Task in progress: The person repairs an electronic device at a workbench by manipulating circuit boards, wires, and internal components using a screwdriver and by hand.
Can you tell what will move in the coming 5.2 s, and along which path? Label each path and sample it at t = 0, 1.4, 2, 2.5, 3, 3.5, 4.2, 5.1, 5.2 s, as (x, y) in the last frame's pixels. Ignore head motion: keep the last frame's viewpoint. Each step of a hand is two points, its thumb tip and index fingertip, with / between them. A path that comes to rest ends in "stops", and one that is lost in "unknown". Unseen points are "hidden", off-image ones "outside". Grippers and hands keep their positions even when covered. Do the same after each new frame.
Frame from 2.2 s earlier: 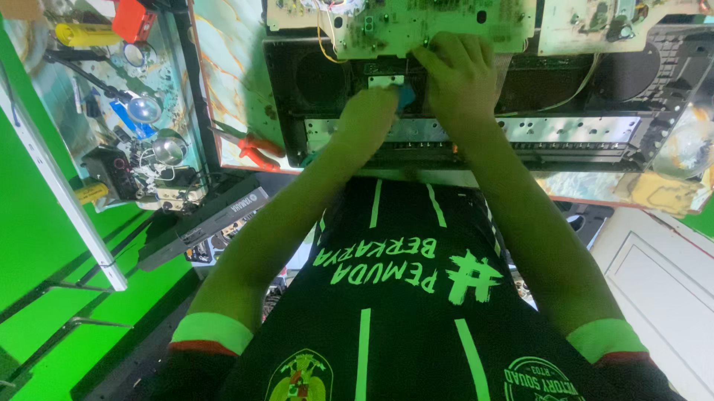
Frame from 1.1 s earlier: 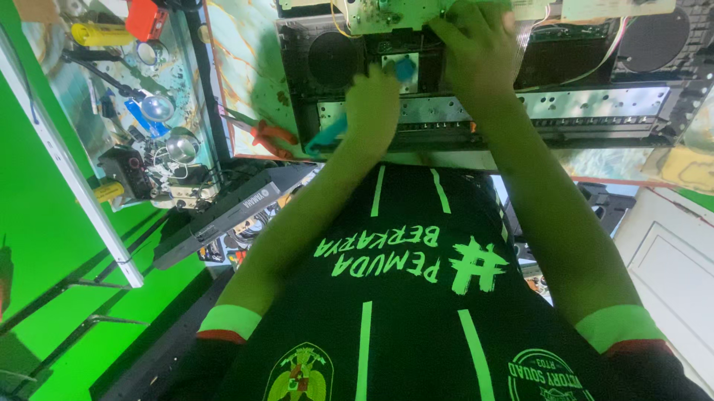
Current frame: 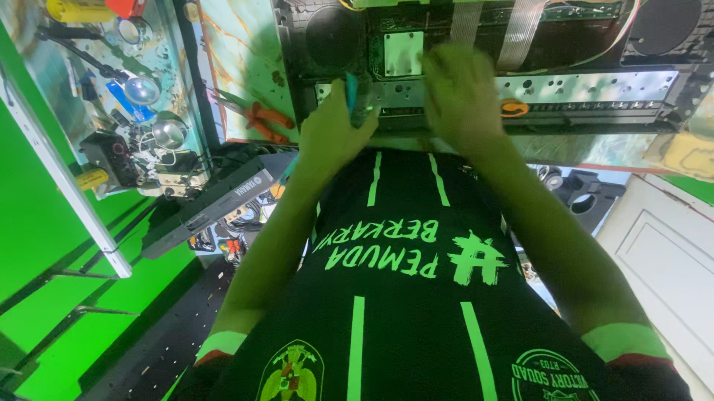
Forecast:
blue cleaning brush: (332, 120) (317, 147) (315, 165) (276, 130) (288, 12) (275, 32) stops
orange and black screwdriver: (499, 109) (499, 109) (499, 109) (499, 109) (499, 109) (499, 109) (499, 109) (547, 86) (546, 81)
left hand: (373, 110)/(345, 90) (361, 121)/(337, 82) (373, 132)/(359, 82) (326, 120)/(323, 92) (326, 43)/(321, 18) (315, 37)/(293, 18) (408, 108)/(413, 91) (413, 96)/(415, 87) (414, 94)/(414, 86)
right hand: (427, 85)/(422, 58) (386, 151)/(407, 82) (367, 119)/(372, 78) (345, 88)/(353, 42) (337, 46)/outside (364, 72)/(372, 66) (502, 105)/(504, 89) (544, 53)/(537, 59) (551, 52)/(546, 64)

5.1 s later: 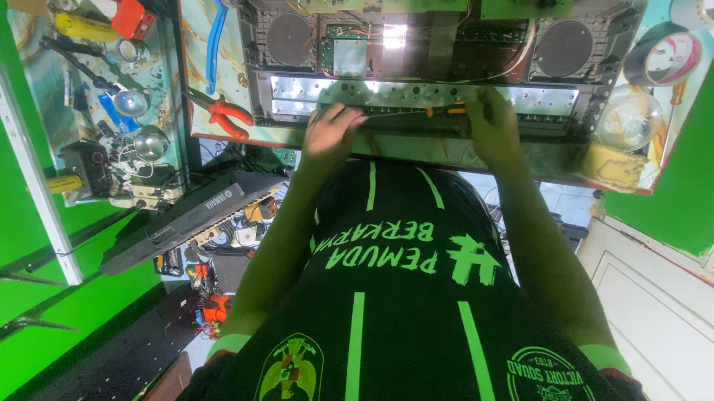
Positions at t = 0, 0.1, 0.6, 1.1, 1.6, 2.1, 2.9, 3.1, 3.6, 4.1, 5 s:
orange and black screwdriver: (435, 111) (439, 109) (445, 114) (400, 120) (332, 117) (273, 114) (248, 90) (275, 103) (291, 104) (296, 109) (288, 109)
left hand: (357, 121)/(360, 114) (356, 119)/(358, 112) (339, 120)/(339, 106) (341, 130)/(341, 124) (285, 110)/(283, 85) (289, 113)/(293, 88) (294, 87)/(300, 67) (307, 90)/(318, 68) (314, 89)/(323, 67) (314, 92)/(322, 77) (312, 97)/(315, 67)
right hand: (469, 97)/(465, 102) (476, 98)/(474, 108) (493, 110)/(487, 114) (456, 120)/(448, 122) (388, 111)/(382, 103) (346, 123)/(345, 112) (336, 118)/(338, 112) (341, 125)/(342, 117) (342, 121)/(343, 111) (344, 121)/(347, 111) (349, 129)/(347, 114)

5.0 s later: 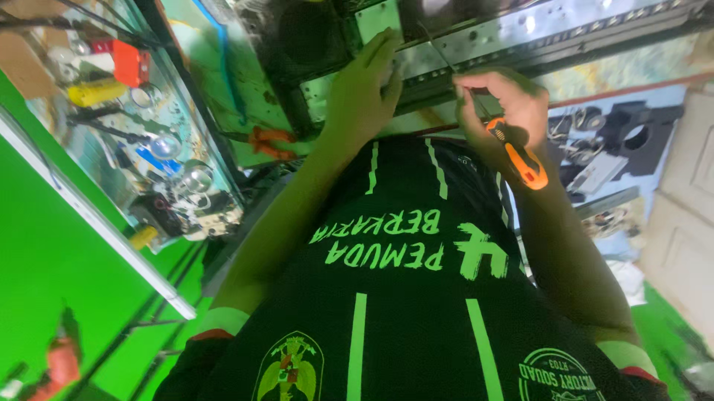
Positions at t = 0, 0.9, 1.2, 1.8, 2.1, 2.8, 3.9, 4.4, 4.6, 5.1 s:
orange and black screwdriver: (498, 126) (432, 82) (429, 96) (404, 115) (392, 123) (426, 116) (384, 28) (385, 21) (395, 26) (399, 38)
left hand: (397, 72)/(395, 34) (362, 87)/(353, 60) (359, 87)/(353, 60) (354, 96)/(350, 70) (342, 97)/(336, 71) (339, 78)/(330, 42) (330, 51)/(308, 24) (327, 54)/(314, 31) (328, 56)/(311, 31) (329, 67)/(323, 46)
right hand: (464, 98)/(461, 82) (398, 72)/(391, 58) (395, 81)/(391, 72) (384, 101)/(381, 85) (373, 102)/(369, 90) (394, 84)/(395, 81) (348, 27)/(341, 21) (352, 19)/(343, 9) (363, 25)/(352, 14) (363, 39)/(361, 35)

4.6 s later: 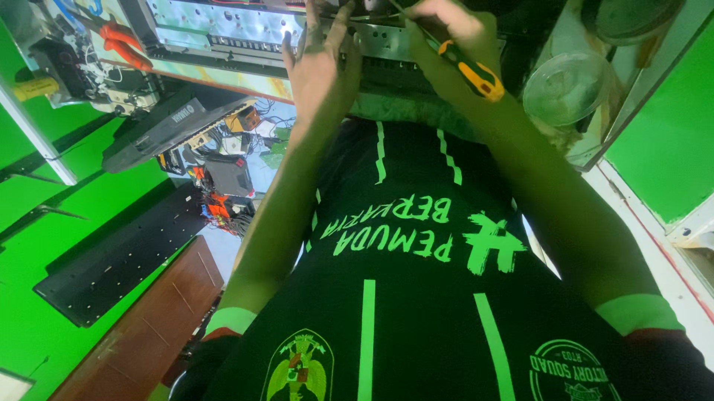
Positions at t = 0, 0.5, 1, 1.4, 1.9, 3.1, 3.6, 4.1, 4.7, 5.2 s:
orange and black screwdriver: (447, 49) (448, 66) (426, 80) (434, 84) (460, 95) (471, 134) (476, 144) (474, 70) (498, 24) outside
left hand: (355, 37)/outside (351, 49)/(352, 21) (346, 58)/(349, 28) (354, 52)/(353, 23) (363, 44)/(362, 18) (363, 49)/(370, 12) (382, 69)/(386, 39) (364, 62)/(382, 42) (383, 24)/(388, 7) outside
right hand: (414, 32)/(408, 15) (411, 49)/(410, 44) (395, 60)/(397, 55) (406, 56)/(411, 49) (435, 55)/(437, 52) (470, 76)/(470, 68) (457, 97)/(451, 103) (503, 61)/(488, 66) (508, 24)/(532, 10) outside

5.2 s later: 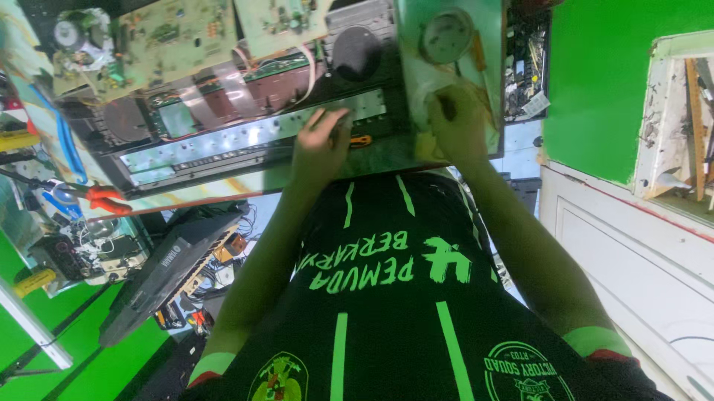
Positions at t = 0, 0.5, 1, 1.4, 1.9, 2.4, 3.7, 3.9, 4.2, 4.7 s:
white mug with screws: hidden (427, 2) (427, 2) (427, 5) (427, 8) (427, 12) (353, 110) (349, 122) (351, 126) (350, 129)
left hand: (351, 120)/(347, 106) (401, 78)/(389, 41) (392, 72)/(382, 41) (386, 78)/(382, 45) (390, 70)/(387, 37) (389, 72)/(383, 40) (355, 151)/(288, 105) (352, 161)/(287, 119) (353, 165)/(291, 126) (353, 166)/(291, 129)
right hand: (429, 97)/(431, 99) (430, 48)/(438, 29) (425, 55)/(428, 34) (426, 59)/(430, 39) (429, 59)/(434, 40) (451, 19)/(463, 5) (385, 132)/(379, 133) (382, 144)/(376, 143) (384, 149)/(377, 148) (382, 153)/(377, 153)

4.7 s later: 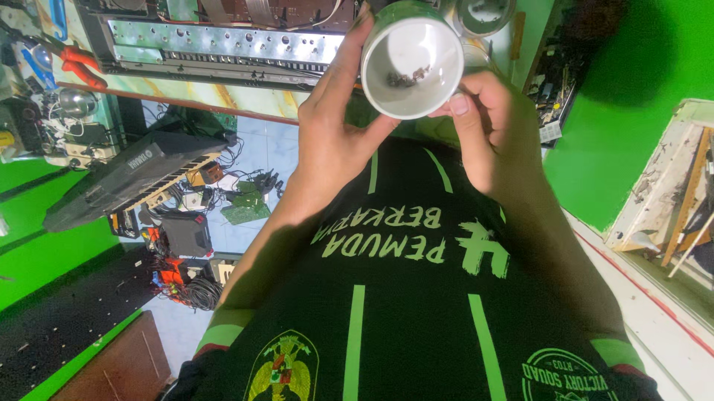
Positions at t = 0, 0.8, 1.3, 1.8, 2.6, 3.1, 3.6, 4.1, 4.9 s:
white mug with screws: (413, 65) (418, 70) (418, 68) (419, 67) (420, 66) (434, 80) outside outside outside
left hand: (407, 107)/(360, 29) (411, 111)/(367, 35) (412, 108)/(368, 35) (410, 108)/(367, 36) (413, 109)/(372, 34) (426, 117)/(403, 48) (475, 15)/outside outside outside
right hand: (456, 96)/(442, 99) (462, 102)/(446, 101) (463, 99)/(446, 99) (464, 99)/(446, 97) (463, 99)/(449, 103) (455, 103)/(449, 113) outside/(532, 6) outside outside

